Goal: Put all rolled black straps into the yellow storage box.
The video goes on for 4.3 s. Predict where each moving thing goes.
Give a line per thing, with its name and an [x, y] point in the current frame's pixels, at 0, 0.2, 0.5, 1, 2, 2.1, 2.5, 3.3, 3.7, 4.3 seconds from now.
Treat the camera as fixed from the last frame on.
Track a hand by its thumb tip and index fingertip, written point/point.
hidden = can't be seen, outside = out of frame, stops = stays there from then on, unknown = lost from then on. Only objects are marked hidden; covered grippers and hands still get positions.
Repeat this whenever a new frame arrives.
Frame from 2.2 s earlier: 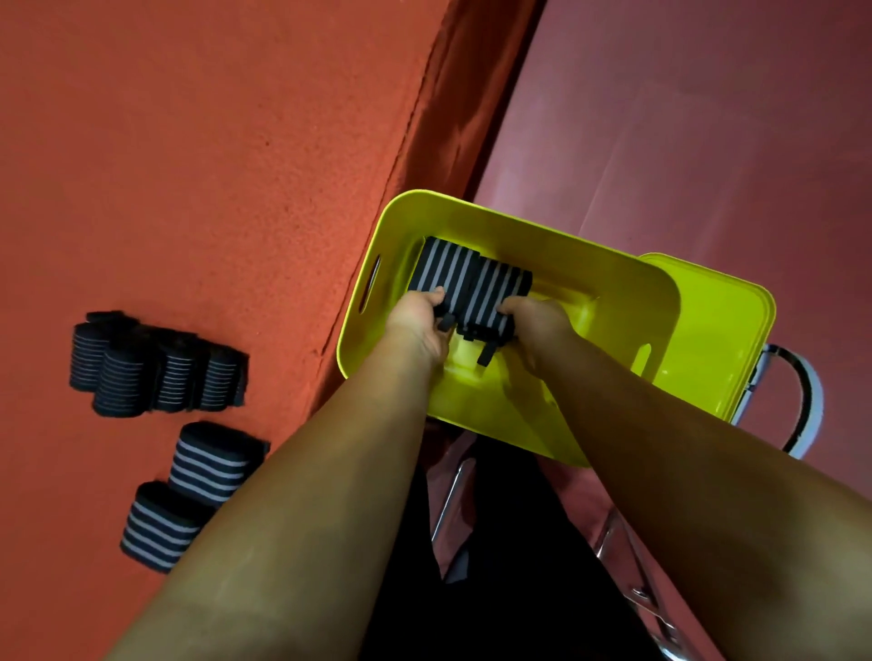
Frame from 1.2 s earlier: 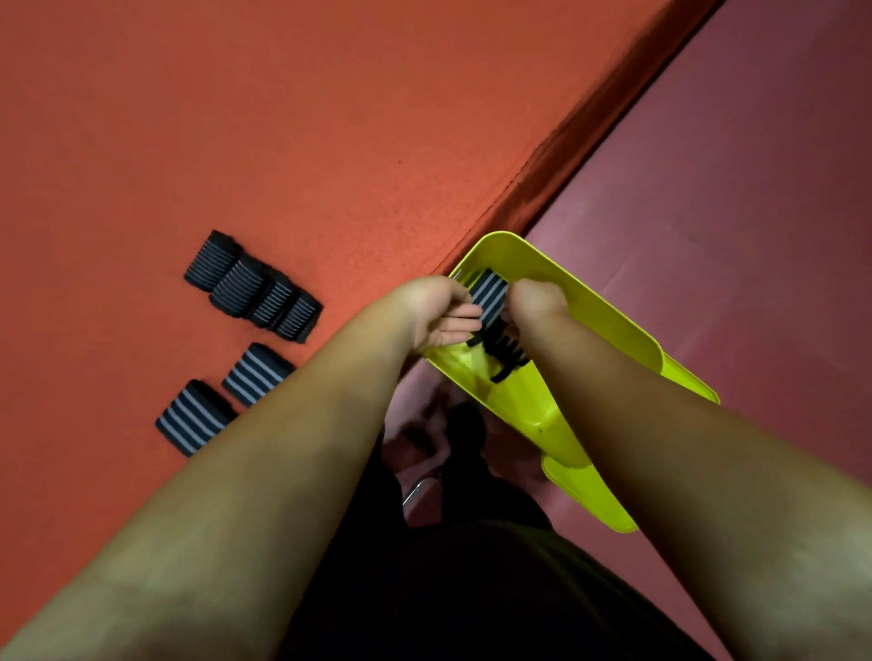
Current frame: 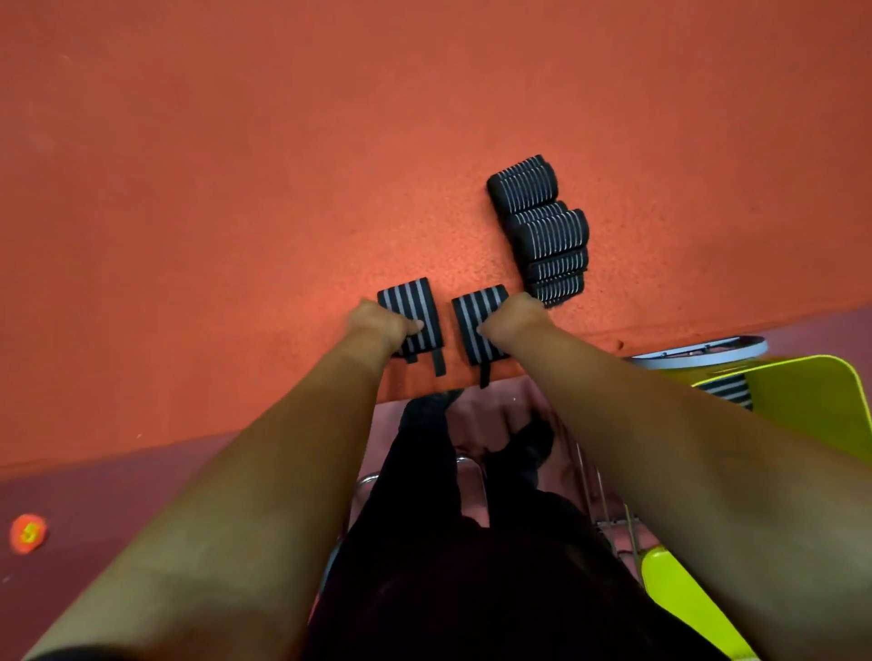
wide black strap with grey stripes: [410, 316] [413, 314] [417, 313] [456, 268] [758, 413] [741, 411] [735, 395] [711, 383] stops
wide black strap with grey stripes: [482, 324] [478, 324] [474, 323] [533, 291] [774, 481] [757, 473] [744, 449] [742, 439] stops
left hand: [428, 327]/[389, 321] [432, 325]/[395, 315] [434, 315]/[415, 309] [464, 243]/[459, 256] [778, 428]/[754, 417] [760, 421]/[734, 413] [742, 410]/[735, 400] [732, 407]/[722, 408] [757, 381]/[764, 397] [543, 247]/[546, 213]
right hand: [486, 323]/[516, 308] [469, 324]/[507, 314] [469, 316]/[491, 312] [530, 272]/[526, 278] [766, 483]/[757, 481] [751, 480]/[744, 476] [739, 460]/[729, 453] [769, 477]/[761, 476] [781, 400]/[780, 405] [597, 291]/[601, 278]

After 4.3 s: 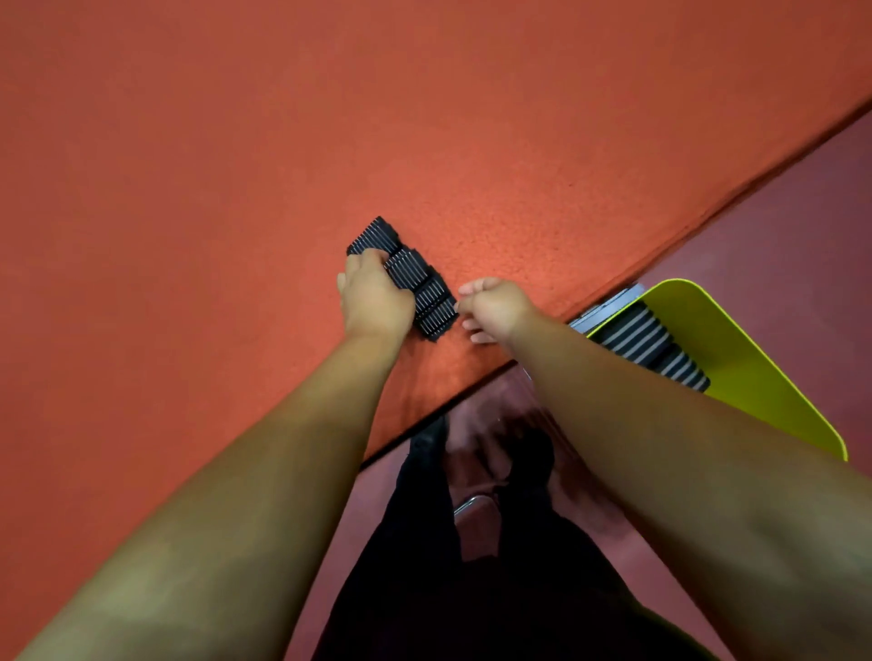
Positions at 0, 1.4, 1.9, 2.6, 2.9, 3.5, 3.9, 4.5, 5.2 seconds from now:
small rolled black pinstriped strap: [405, 268] [527, 268] [705, 359] [716, 423] [730, 409] [717, 409] [721, 402] stops
small rolled black pinstriped strap: [429, 296] [575, 272] [763, 390] [746, 424] [741, 436] [730, 422] [724, 414] [736, 421] [737, 421]
left hand: [393, 292]/[387, 264] [539, 304]/[528, 262] [702, 387]/[706, 348] [695, 432]/[722, 414] [724, 422]/[732, 399] [705, 405]/[719, 398] [698, 394]/[709, 387] [691, 390]/[711, 381] [526, 306]/[539, 307]
right hand: [459, 307]/[459, 295] [574, 278]/[595, 266] [752, 407]/[766, 387] [747, 437]/[757, 433] [753, 445]/[765, 436] [736, 429]/[736, 422] [723, 422]/[731, 423] [744, 429]/[731, 428] [586, 284]/[577, 292]

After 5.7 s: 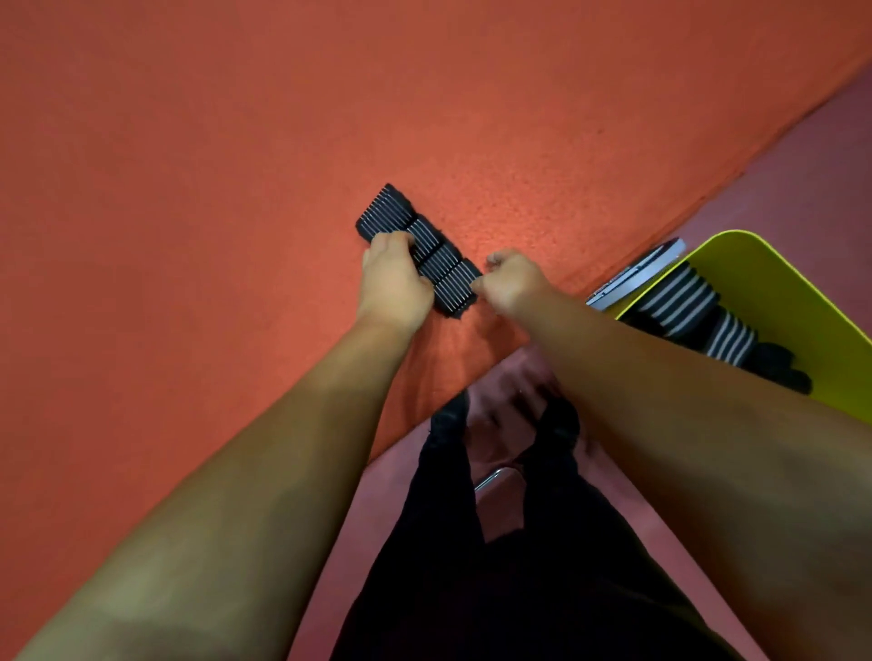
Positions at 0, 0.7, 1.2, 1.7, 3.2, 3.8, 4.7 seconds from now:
small rolled black pinstriped strap: [421, 240] [442, 271] [634, 245] [744, 392] [754, 383] stops
small rolled black pinstriped strap: [458, 288] [467, 310] [679, 303] [788, 420] [802, 415] hidden hidden
left hand: [411, 284]/[409, 252] [441, 305]/[421, 281] [649, 283]/[632, 243] [746, 413]/[732, 377] [733, 377]/[746, 357] [580, 276]/[587, 277] [386, 236]/[382, 210]
right hand: [473, 288]/[485, 264] [457, 315]/[478, 303] [676, 298]/[700, 292] [793, 430]/[791, 410] [800, 414]/[795, 424] [646, 267]/[631, 286] [437, 265]/[455, 240]

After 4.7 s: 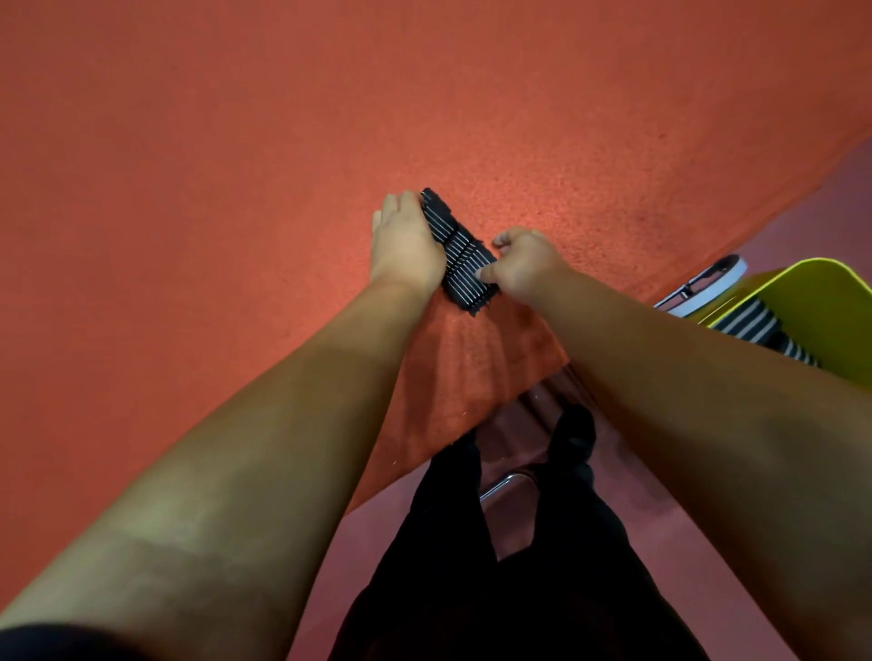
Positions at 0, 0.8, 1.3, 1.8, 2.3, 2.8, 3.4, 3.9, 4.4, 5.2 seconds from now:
small rolled black pinstriped strap: [432, 218] [523, 242] [817, 316] [785, 439] [777, 445] [778, 443] [769, 439] stops
small rolled black pinstriped strap: [471, 279] [555, 297] outside [846, 486] hidden hidden [849, 502] hidden hidden hidden
left hand: [424, 245]/[420, 215] [530, 277]/[512, 241] [820, 353]/[838, 312] [795, 463]/[787, 427] [769, 463]/[781, 447] [771, 435]/[778, 448] [782, 430]/[785, 435] [764, 337]/[781, 351] [438, 303]/[438, 314] [399, 230]/[401, 206]
right hand: [476, 277]/[494, 249] [558, 300]/[556, 261] [865, 376]/[857, 372] [840, 483]/[830, 470] [789, 460]/[803, 443] [796, 453]/[807, 439] [841, 474]/[849, 483] [859, 359]/outside [536, 282]/[527, 297] [432, 254]/[459, 223]

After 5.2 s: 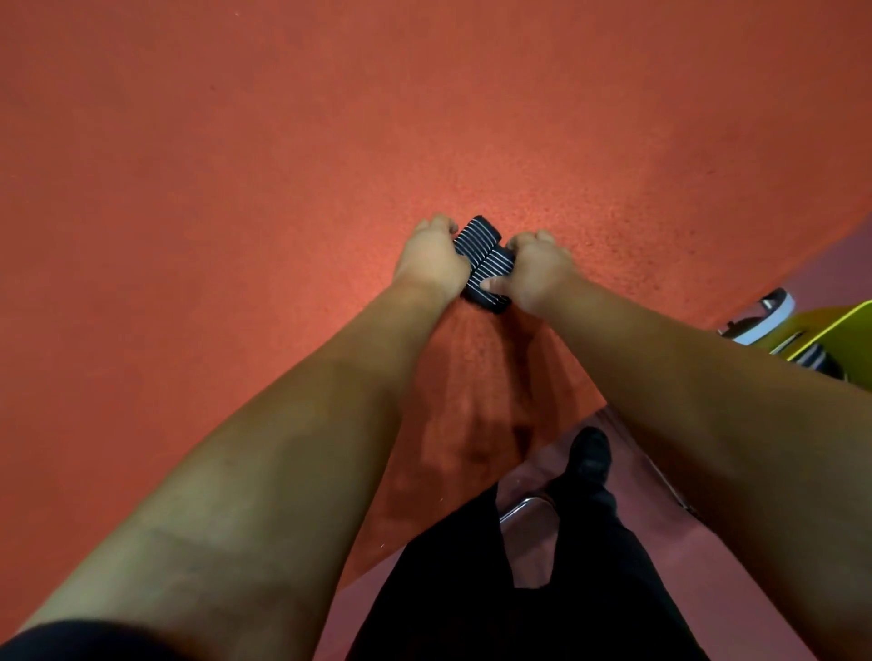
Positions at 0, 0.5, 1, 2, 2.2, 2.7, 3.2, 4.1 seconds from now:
small rolled black pinstriped strap: [474, 240] [487, 256] [741, 294] [822, 513] [812, 513] [823, 511] stops
small rolled black pinstriped strap: [490, 278] [505, 300] [772, 328] [850, 531] [847, 542] stops
left hand: [453, 259]/[452, 235] [486, 285]/[474, 261] [703, 316]/[727, 284] [805, 500]/[795, 470] [796, 492]/[774, 470] [793, 473]/[779, 471] outside outside
right hand: [484, 284]/[509, 252] [495, 318]/[518, 293] [767, 348]/[787, 299] outside/[856, 510] [870, 535]/[848, 501] outside outside outside

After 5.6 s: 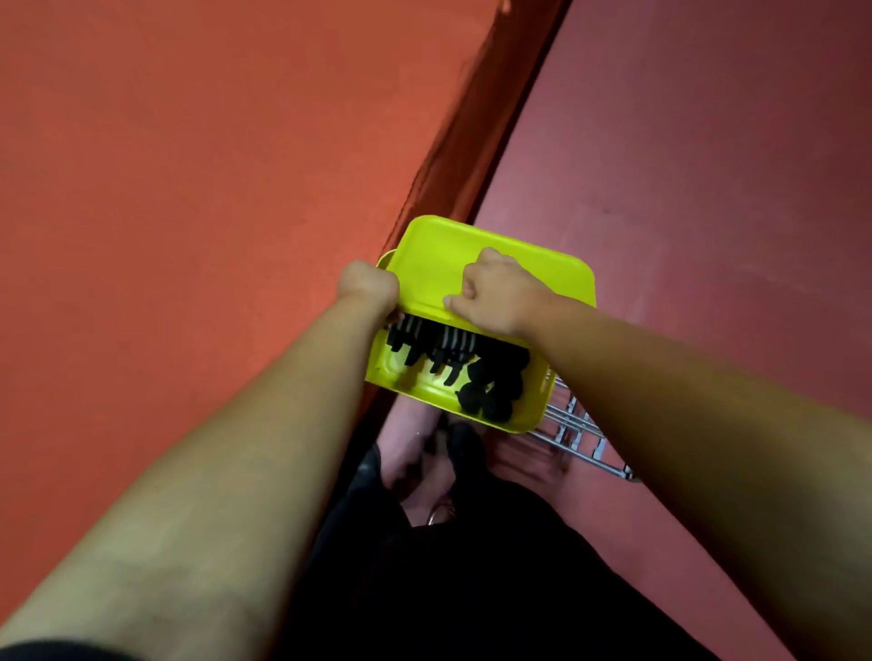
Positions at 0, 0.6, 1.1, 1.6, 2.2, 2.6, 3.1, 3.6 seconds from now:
yellow box lid: [490, 279] [446, 339] [447, 343] [452, 340] stops
left hand: [381, 293]/[389, 299] [339, 343]/[344, 327] [340, 357]/[356, 344] [331, 358]/[356, 349] [355, 355]/[352, 343] [413, 354]/[392, 299] [533, 441]/[527, 331] [524, 426]/[523, 333]
right hand: [446, 304]/[468, 304] [415, 296]/[449, 262] [417, 295]/[457, 264] [427, 274]/[455, 258] [440, 276]/[458, 268] [463, 280]/[495, 279] [540, 311]/[551, 326] [535, 314]/[550, 333]

